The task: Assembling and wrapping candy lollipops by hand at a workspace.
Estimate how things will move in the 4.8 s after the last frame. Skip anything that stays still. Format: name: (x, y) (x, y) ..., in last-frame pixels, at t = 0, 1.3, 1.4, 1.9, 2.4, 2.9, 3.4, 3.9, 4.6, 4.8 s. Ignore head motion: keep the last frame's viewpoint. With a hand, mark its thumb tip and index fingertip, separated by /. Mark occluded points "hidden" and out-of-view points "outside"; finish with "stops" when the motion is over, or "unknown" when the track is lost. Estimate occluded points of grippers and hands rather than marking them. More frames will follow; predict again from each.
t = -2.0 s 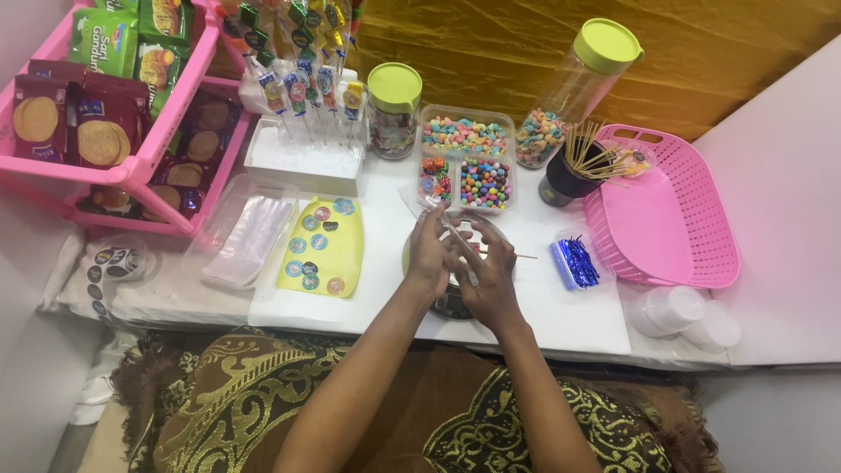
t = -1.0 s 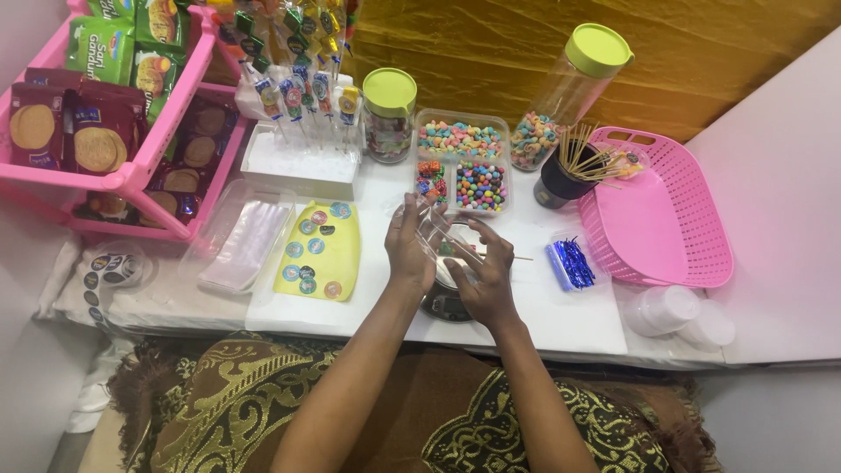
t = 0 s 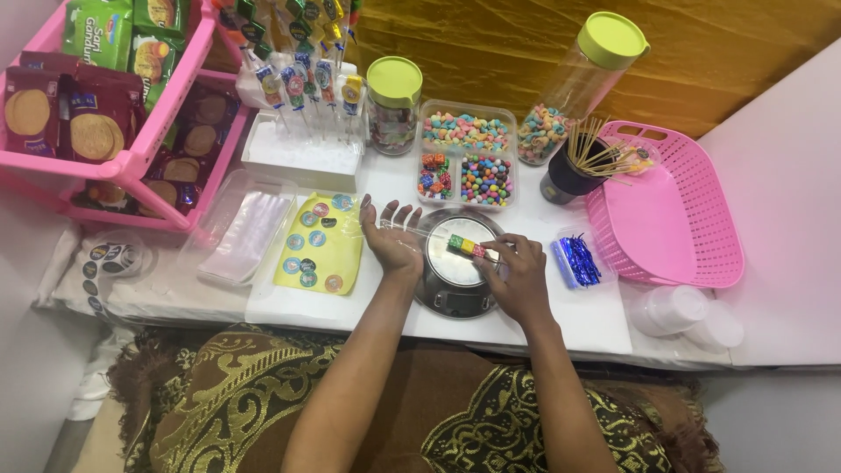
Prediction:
clear plastic wrapper bag: (401, 233) (407, 207) (409, 205) (439, 212) (446, 203) (451, 211) (451, 208) stops
skewer with green, yellow and red candies: (468, 247) (447, 236) (446, 234) (460, 230) (464, 227) (451, 214) (450, 209) (452, 206) (455, 200) (451, 199)
left hand: (366, 205)/(366, 195) (442, 219)/(433, 201) (442, 219)/(437, 203) (461, 229)/(466, 205) (460, 216)/(458, 208) (458, 218)/(460, 213) (459, 221)/(457, 213) (458, 216)/(450, 204) (460, 220)/(459, 205) (462, 222)/(467, 217)
right hand: (475, 259)/(482, 247) (453, 251)/(461, 237) (454, 255)/(468, 235) (469, 246)/(485, 236) (471, 251)/(477, 241) (457, 233)/(461, 230) (461, 227)/(462, 241) stops

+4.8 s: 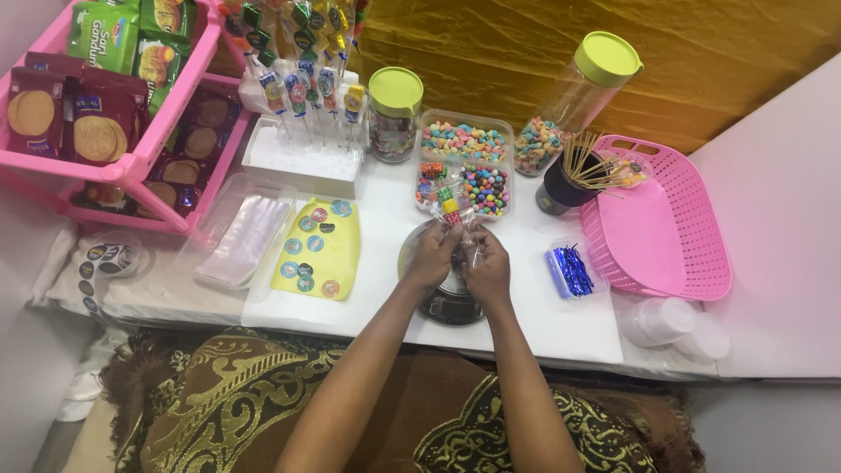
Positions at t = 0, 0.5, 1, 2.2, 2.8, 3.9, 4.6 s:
clear plastic wrapper bag: (451, 210) (442, 219) (438, 214) (445, 215) (473, 215) (464, 215) (436, 208)
skewer with green, yellow and red candies: (449, 206) (434, 204) (427, 202) (444, 211) (473, 209) (463, 209) (425, 192)
left hand: (460, 229)/(465, 224) (447, 216)/(460, 218) (442, 215)/(450, 211) (465, 221)/(462, 234) (474, 237)/(480, 233) (472, 233)/(473, 234) (437, 211)/(445, 209)
right hand: (464, 234)/(459, 246) (476, 243)/(468, 240) (478, 237)/(474, 238) (455, 240)/(459, 240) (477, 241)/(477, 238) (474, 245)/(472, 235) (470, 250)/(474, 254)

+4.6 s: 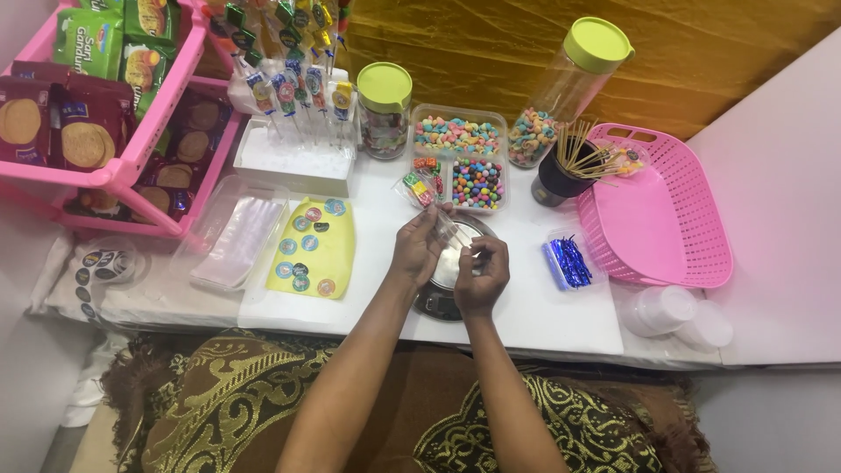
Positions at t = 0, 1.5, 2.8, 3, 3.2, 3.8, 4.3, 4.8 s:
clear plastic wrapper bag: (431, 205) (442, 208) (452, 211) (452, 210) (452, 210) (456, 211) (470, 220) (471, 219)
skewer with green, yellow and red candies: (419, 189) (434, 194) (450, 196) (450, 194) (449, 195) (454, 195) (471, 204) (473, 204)
blue twist tie: hidden hidden (580, 270) (587, 268) (591, 266) (591, 268) (475, 230) (476, 229)
left hand: (432, 208)/(441, 205) (447, 213)/(455, 219) (456, 217)/(460, 221) (456, 217)/(461, 222) (456, 217)/(460, 221) (458, 218)/(463, 219) (473, 230)/(475, 230) (474, 230)/(478, 233)
right hand: (466, 247)/(470, 250) (462, 244)/(460, 240) (582, 275)/(579, 274) (588, 275)/(585, 270) (593, 275)/(592, 271) (593, 274)/(590, 269) (485, 234)/(479, 238) (480, 229)/(486, 234)

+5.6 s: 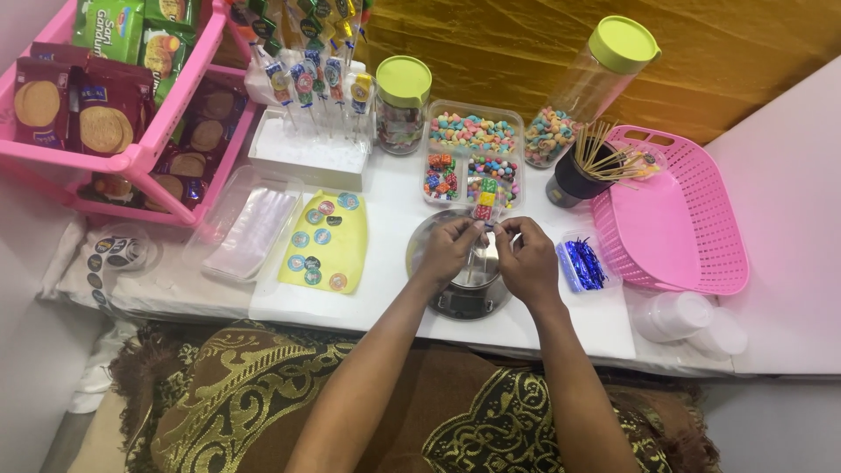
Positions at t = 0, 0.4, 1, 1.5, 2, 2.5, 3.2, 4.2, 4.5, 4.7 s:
left hand: (482, 223)/(486, 233) (483, 226)/(488, 237) (479, 222)/(488, 228) (486, 227)/(493, 238) (487, 227)/(490, 231) (480, 225)/(483, 227) (483, 219)/(479, 216) stops
right hand: (499, 229)/(501, 232) (498, 230)/(498, 230) (497, 230)/(504, 229) (489, 233)/(492, 228) (491, 229)/(492, 223) (487, 228)/(485, 226) (489, 222)/(483, 225) (483, 216)/(481, 216) stops

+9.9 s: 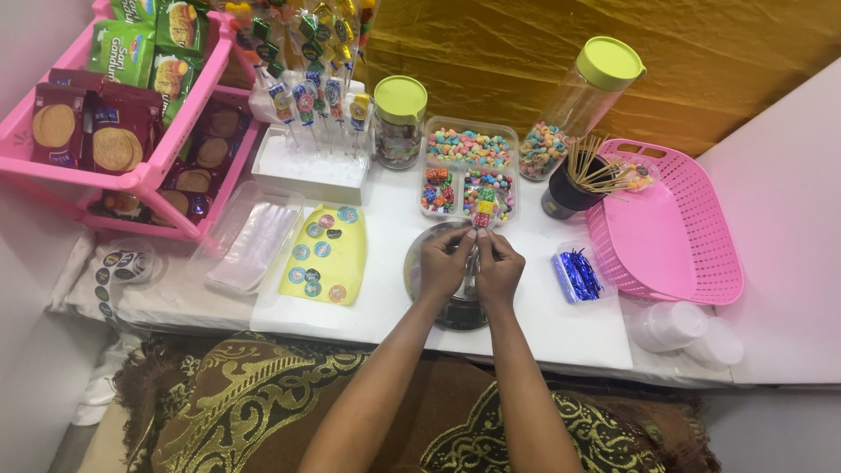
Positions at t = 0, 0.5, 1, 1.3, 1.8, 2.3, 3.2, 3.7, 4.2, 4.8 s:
clear plastic wrapper bag: (482, 218) (470, 217) (469, 218) (472, 220) (472, 218) (464, 220) (433, 210) stops
skewer with green, yellow and red candies: (485, 208) (470, 206) (469, 205) (472, 208) (472, 208) (460, 209) (425, 202) stops
blue twist tie: (477, 231) (470, 229) (471, 230) (470, 232) (474, 230) (471, 231) (444, 221) stops
left hand: (473, 234)/(473, 230) (465, 232)/(467, 234) (467, 232)/(467, 237) (468, 235)/(468, 238) (471, 232)/(468, 235) (475, 231)/(462, 231) (451, 214)/(447, 216) (451, 213)/(447, 218) (457, 216)/(450, 219) (453, 213)/(450, 212)
right hand: (480, 234)/(476, 228) (477, 236)/(473, 227) (478, 235)/(477, 234) (472, 236)/(478, 234) (484, 234)/(468, 236) (507, 246)/(474, 235) (465, 239)/(479, 252) (458, 247)/(460, 229) (458, 240)/(465, 230) (459, 243)/(467, 227)

